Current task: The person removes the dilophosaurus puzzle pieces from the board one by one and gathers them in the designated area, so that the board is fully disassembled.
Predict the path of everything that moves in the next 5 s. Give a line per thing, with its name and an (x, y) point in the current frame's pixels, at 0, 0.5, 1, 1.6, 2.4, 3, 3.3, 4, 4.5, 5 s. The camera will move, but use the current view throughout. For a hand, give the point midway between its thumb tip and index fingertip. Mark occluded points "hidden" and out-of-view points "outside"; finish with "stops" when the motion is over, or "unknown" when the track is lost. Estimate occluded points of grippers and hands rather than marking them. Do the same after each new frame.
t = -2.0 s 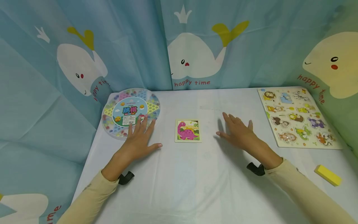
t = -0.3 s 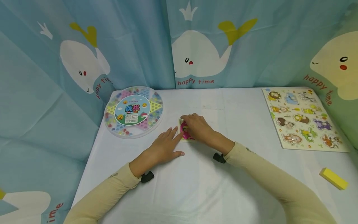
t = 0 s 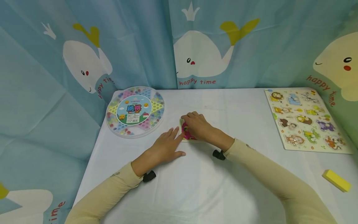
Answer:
pink and white dinosaur head puzzle piece: (183, 123) hidden hidden hidden (184, 121) (214, 113) (226, 120) (227, 124) stops
right hand: (190, 124) (190, 125) (190, 125) (189, 126) (189, 124) (221, 110) (232, 117) (232, 122) (227, 119) (200, 125)

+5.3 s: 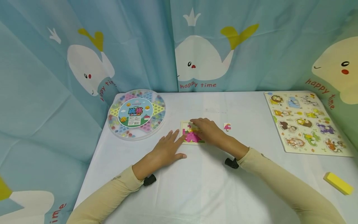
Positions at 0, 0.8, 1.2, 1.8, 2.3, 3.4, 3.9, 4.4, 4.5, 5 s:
white puzzle piece with pink tab: (191, 126) (191, 125) (191, 126) (192, 125) (192, 125) (225, 114) (242, 127) stops
right hand: (199, 127) (199, 126) (198, 127) (199, 128) (199, 127) (235, 113) (252, 125) (249, 125) (248, 124) (220, 120)

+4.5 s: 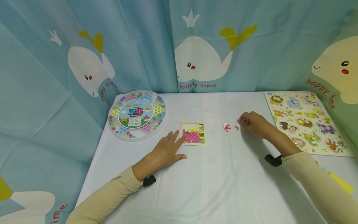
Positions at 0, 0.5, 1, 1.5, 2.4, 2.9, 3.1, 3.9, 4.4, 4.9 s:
white and green corner puzzle piece: (200, 127) (200, 127) (200, 126) (199, 126) (198, 126) (198, 127) (198, 127) (198, 127) (200, 125) (220, 118)
right hand: (248, 124) (220, 120) (206, 128) (205, 127) (205, 128) (205, 127) (205, 127) (205, 128) (205, 127) (228, 117)

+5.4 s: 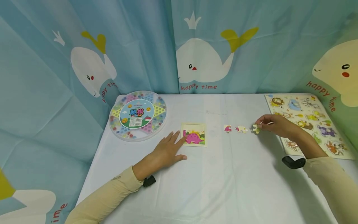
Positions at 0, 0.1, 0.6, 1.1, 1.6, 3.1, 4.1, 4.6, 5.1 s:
pink and green dinosaur neck puzzle piece: (186, 134) (186, 134) (186, 134) (186, 134) (186, 134) (188, 134) (190, 132) (228, 123) (229, 138)
right hand: (264, 125) (265, 126) (265, 128) (241, 123) (198, 132) (194, 135) (199, 130) (237, 124) (238, 137)

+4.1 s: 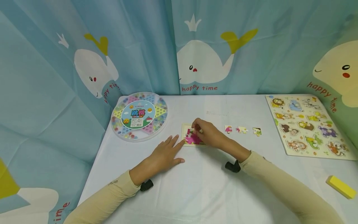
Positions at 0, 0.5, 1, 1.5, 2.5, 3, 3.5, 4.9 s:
pink and green dinosaur neck puzzle piece: (191, 132) (229, 124) (230, 138) stops
pink and yellow puzzle piece: (194, 135) (194, 135) (194, 135) (194, 135) (194, 132) (193, 131) (192, 133) (243, 141)
right hand: (200, 130) (237, 124) (239, 138) (237, 138) (200, 133) (199, 134) (199, 134) (250, 138)

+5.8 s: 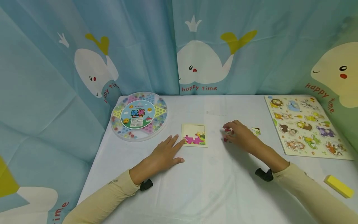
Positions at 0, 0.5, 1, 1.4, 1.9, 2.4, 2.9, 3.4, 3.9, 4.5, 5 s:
yellow and green puzzle piece: (201, 135) (200, 134) (200, 134) (200, 134) (200, 134) (205, 130) (249, 132) (259, 143) stops
right hand: (231, 133) (208, 135) (208, 135) (207, 136) (209, 134) (216, 128) (258, 130) (268, 141) (265, 140) (227, 132) (195, 138)

